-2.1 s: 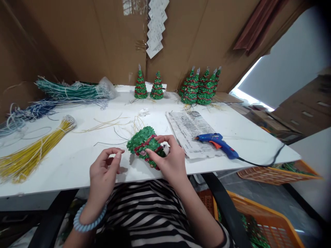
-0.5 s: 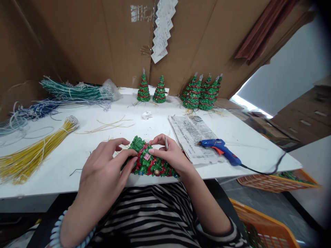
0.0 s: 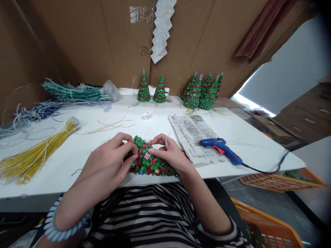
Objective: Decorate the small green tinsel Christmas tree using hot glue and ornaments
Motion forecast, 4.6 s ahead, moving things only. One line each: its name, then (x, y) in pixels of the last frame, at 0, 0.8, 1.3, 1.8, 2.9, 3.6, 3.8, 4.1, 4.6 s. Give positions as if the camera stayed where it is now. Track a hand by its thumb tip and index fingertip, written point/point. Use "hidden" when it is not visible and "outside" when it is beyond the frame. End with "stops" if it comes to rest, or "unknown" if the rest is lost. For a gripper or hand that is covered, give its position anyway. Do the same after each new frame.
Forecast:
left hand: (135, 154)/(135, 156) (133, 156)/(135, 159) (121, 157)/(124, 158) (114, 157)/(112, 158) (135, 151)/(136, 149) (137, 151)/(137, 151) (136, 150)/(136, 150) (136, 150)/(136, 152) (137, 152)/(136, 154)

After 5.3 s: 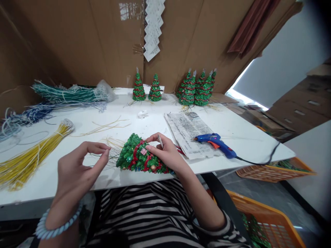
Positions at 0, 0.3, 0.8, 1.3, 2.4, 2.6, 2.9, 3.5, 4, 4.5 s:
small green Christmas tree with red garland and ornaments: (140, 156) (139, 156) (139, 156) (139, 156) (140, 159) (139, 160) (139, 160) (145, 158) (134, 157) (128, 159)
silver metal tweezers: (160, 142) (160, 142) (160, 142) (160, 142) (157, 149) (156, 149) (157, 151) (164, 151) hidden hidden
right hand: (145, 147)/(147, 144) (145, 146)/(147, 144) (145, 147)/(147, 144) (145, 146)/(147, 144) (144, 151)/(145, 147) (144, 153)/(145, 149) (146, 153)/(146, 148) (169, 146)/(166, 137) (154, 167)/(153, 157) (155, 167)/(151, 157)

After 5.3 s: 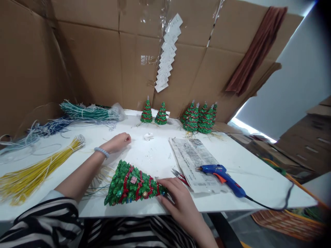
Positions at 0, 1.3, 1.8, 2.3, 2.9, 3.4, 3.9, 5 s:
small green Christmas tree with red garland and ornaments: (131, 185) (135, 186) (135, 186) (135, 186) (137, 186) (137, 185) (134, 181) (136, 180)
thin yellow and white wire: hidden hidden hidden (167, 205) (169, 200) (162, 221) (174, 233) (177, 233)

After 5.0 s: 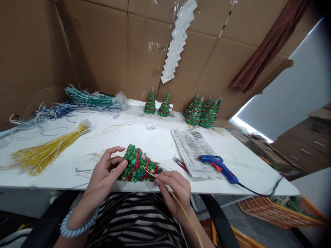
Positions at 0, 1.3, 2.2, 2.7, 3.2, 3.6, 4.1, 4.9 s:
small green Christmas tree with red garland and ornaments: (138, 165) (138, 163) (137, 162) (142, 164) (142, 165) (142, 164) (143, 165) (149, 165)
thin yellow and white wire: (179, 203) (179, 172) (166, 178) (109, 155) (112, 152) (104, 169) (105, 164) (109, 167)
left hand: (128, 159)/(123, 150) (133, 157)/(134, 162) (130, 158)/(131, 164) (89, 151)/(88, 157) (102, 150)/(110, 146) (131, 156)/(128, 165) (134, 155)/(126, 169) (138, 157)/(130, 170)
right hand: (159, 178)/(154, 178) (149, 157)/(150, 161) (141, 175)/(143, 152) (149, 175)/(149, 154) (153, 162)/(149, 158) (155, 162)/(151, 159) (154, 161)/(149, 162) (215, 159)/(222, 158)

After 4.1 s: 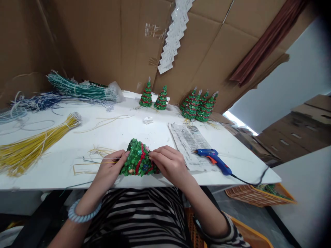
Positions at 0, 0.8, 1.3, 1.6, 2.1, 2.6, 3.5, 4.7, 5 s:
small green Christmas tree with red garland and ornaments: (139, 159) (147, 159) stops
blue hot glue gun: (213, 156) (212, 154) (213, 155) (218, 152) (219, 154) (243, 166) (186, 172) (193, 169) (215, 148)
left hand: (130, 151)/(122, 166) (134, 153)/(126, 167) (136, 154)/(125, 168) (135, 153)/(126, 168) (136, 154)/(124, 168) (135, 155)/(124, 168) stops
right hand: (152, 157)/(147, 158) (211, 153)/(217, 151) (211, 157)/(219, 159) (216, 156)/(224, 158) (213, 158)/(220, 160) (225, 155)/(234, 162) (184, 160)/(187, 164) (191, 160)/(194, 163) (206, 151)/(220, 151)

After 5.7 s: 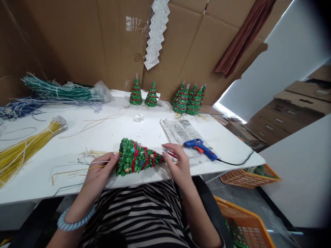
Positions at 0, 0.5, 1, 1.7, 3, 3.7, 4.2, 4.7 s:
thin yellow and white wire: (85, 167) (91, 165) (91, 167) (87, 171) (88, 174) stops
left hand: (119, 154)/(111, 170) (127, 154)/(119, 168) (125, 155)/(117, 169) (120, 159)/(118, 166) (120, 161)/(118, 167) stops
right hand: (165, 151)/(163, 146) (148, 159)/(145, 150) (148, 159)/(146, 151) (149, 159)/(144, 152) (149, 160)/(143, 154) stops

